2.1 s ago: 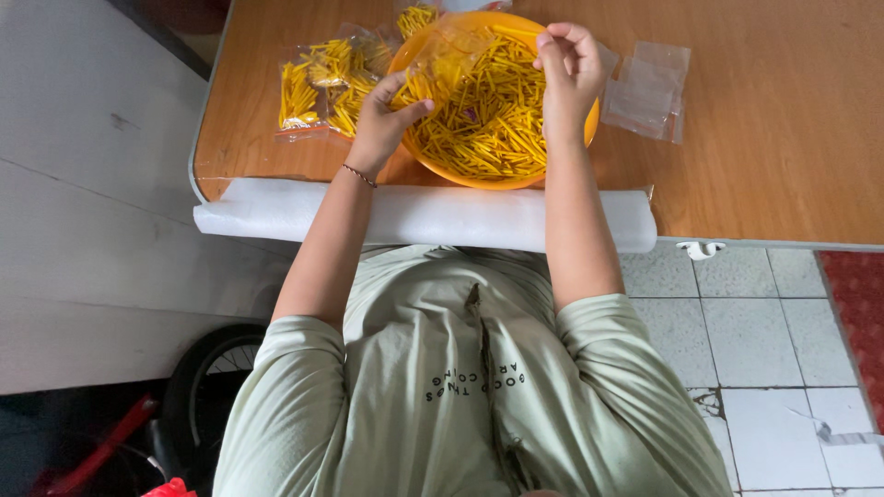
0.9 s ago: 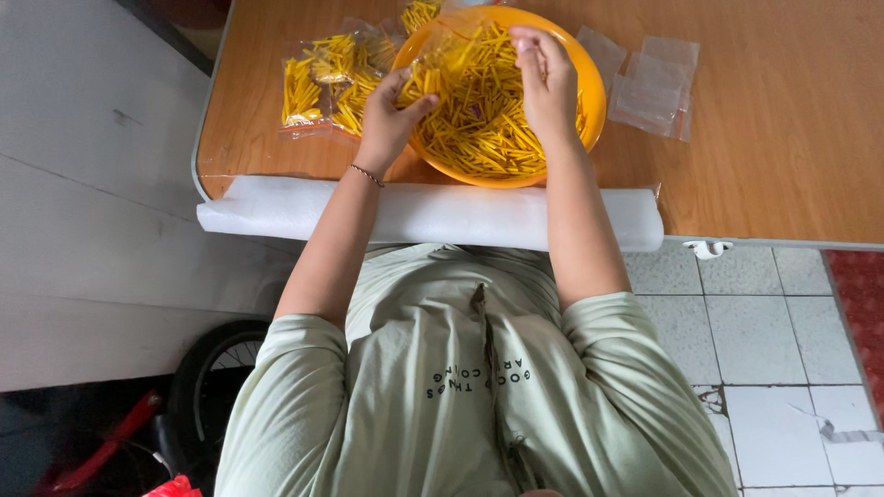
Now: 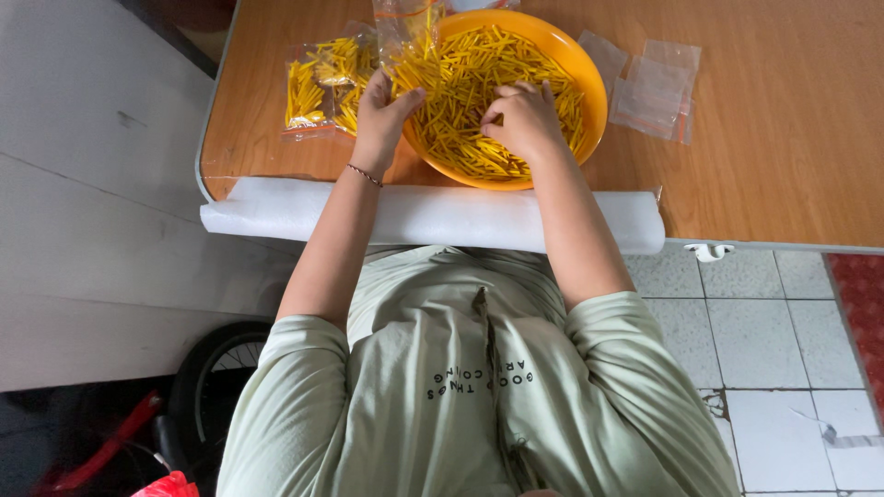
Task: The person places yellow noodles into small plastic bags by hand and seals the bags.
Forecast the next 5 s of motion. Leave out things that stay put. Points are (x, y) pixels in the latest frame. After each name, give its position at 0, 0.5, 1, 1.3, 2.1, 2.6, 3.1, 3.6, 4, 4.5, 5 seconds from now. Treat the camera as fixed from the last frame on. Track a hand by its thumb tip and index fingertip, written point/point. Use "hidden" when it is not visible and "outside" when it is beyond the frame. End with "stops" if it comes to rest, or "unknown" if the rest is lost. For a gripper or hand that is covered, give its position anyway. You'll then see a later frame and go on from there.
clear zip bag of yellow noodles: (410, 48) (412, 49) (416, 52) (423, 57) (459, 80) (433, 59) (408, 62) (423, 70) (426, 73) (416, 64) (423, 60)
yellow noodle stick: hidden (471, 104) (476, 78) (486, 66) (494, 53) hidden hidden hidden hidden hidden hidden
left hand: (419, 90)/(412, 76) (421, 90)/(414, 74) (423, 92)/(415, 85) (426, 97)/(419, 77) (438, 109)/(434, 90) (432, 97)/(426, 81) (430, 100)/(425, 83) (444, 112)/(434, 80) (441, 108)/(438, 90) (440, 106)/(439, 82) (431, 95)/(429, 79)
right hand: (482, 129)/(483, 131) (484, 102)/(484, 106) (493, 78)/(491, 77) (501, 66)/(502, 57) (506, 58)/(525, 26) (518, 54)/(518, 28) (517, 73)/(498, 22) (502, 82)/(486, 32) (504, 70)/(490, 30) (504, 85)/(487, 34) (494, 86)/(475, 47)

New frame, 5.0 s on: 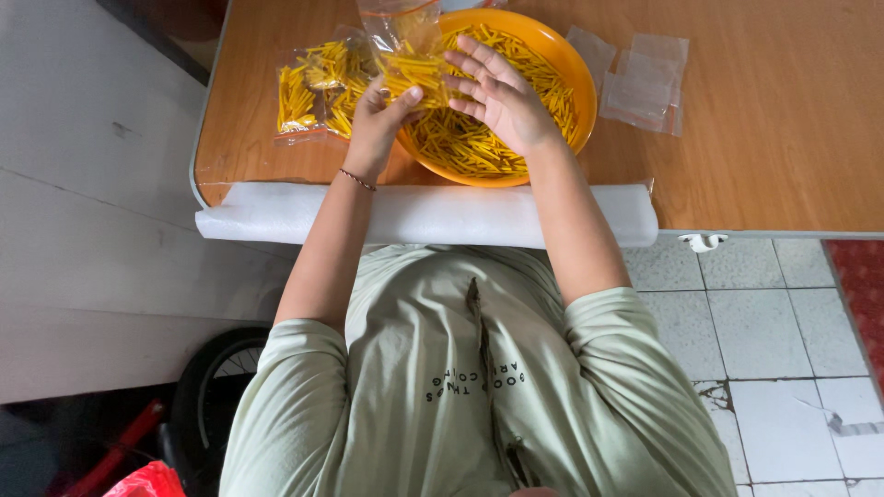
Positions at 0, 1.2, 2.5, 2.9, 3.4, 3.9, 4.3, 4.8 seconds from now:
clear zip bag of yellow noodles: (409, 58) (387, 53) (443, 74) (448, 78) (450, 77) (374, 57) stops
left hand: (419, 92)/(417, 77) (399, 80)/(389, 72) (423, 100)/(418, 89) (424, 101)/(421, 90) (422, 101)/(420, 88) (390, 80)/(372, 77) (392, 82)/(378, 79) (396, 80)/(384, 71)
right hand: (480, 81)/(460, 43) (441, 139)/(436, 132) (496, 54)/(516, 34) (499, 53)/(516, 46) (491, 56)/(486, 51) (471, 90)/(474, 93) (486, 144)/(492, 141) (478, 116)/(484, 119)

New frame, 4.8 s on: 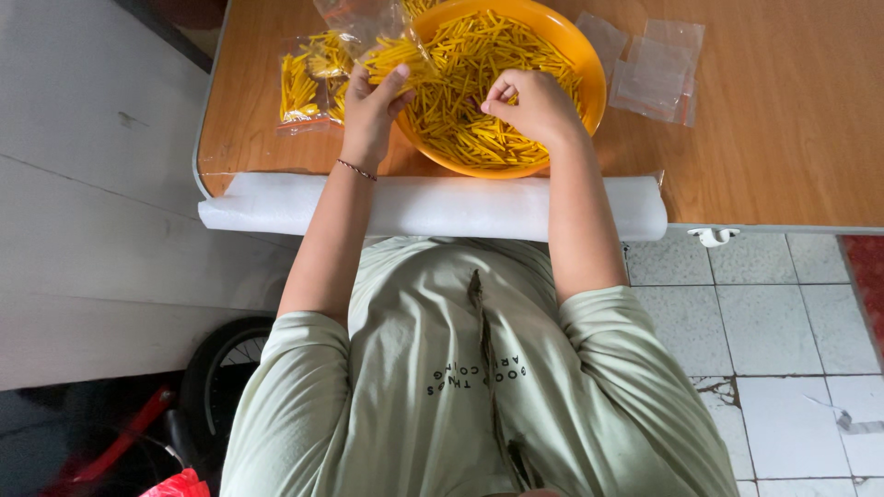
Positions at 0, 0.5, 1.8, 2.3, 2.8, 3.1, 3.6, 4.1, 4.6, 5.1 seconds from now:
clear zip bag of yellow noodles: (383, 46) (373, 51) (448, 84) (440, 83) (443, 71) (436, 75) (444, 79) (422, 62) (404, 64) (420, 69)
left hand: (402, 69)/(390, 59) (391, 67)/(390, 66) (434, 103)/(426, 69) (409, 99)/(387, 39) (416, 86)/(378, 29) (415, 86)/(404, 66) (416, 84)/(412, 84) (401, 76)/(386, 89) (394, 75)/(384, 77) (401, 83)/(394, 92)
right hand: (486, 106)/(492, 109) (484, 75)/(484, 69) (478, 73)/(473, 67) (470, 90)/(460, 70) (483, 79)/(470, 54) (466, 91)/(455, 70) (471, 90)/(463, 61) (490, 66)/(482, 50) (492, 118)/(492, 124) (488, 76)/(490, 76)

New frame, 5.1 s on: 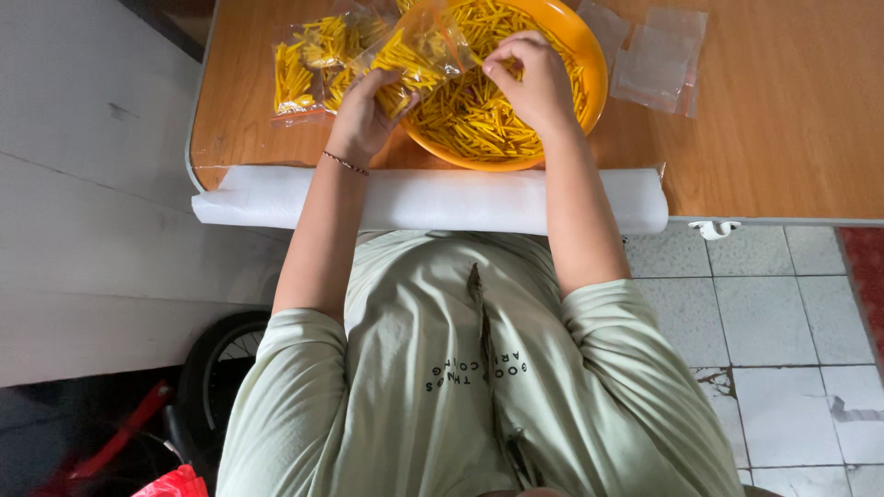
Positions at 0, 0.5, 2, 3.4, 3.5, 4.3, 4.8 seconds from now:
clear zip bag of yellow noodles: (417, 58) (434, 86) (409, 48) (431, 63) (432, 64) (415, 42) (415, 47)
left hand: (397, 73)/(390, 82) (418, 94)/(420, 88) (390, 61)/(386, 61) (418, 70)/(422, 49) (417, 71)/(423, 51) (395, 49)/(398, 47) (398, 53)/(398, 49)
right hand: (487, 65)/(489, 66) (476, 76)/(476, 68) (474, 114)/(475, 120) (479, 47)/(474, 37) (482, 45)/(472, 31) (500, 93)/(508, 98) (499, 96)/(497, 100)

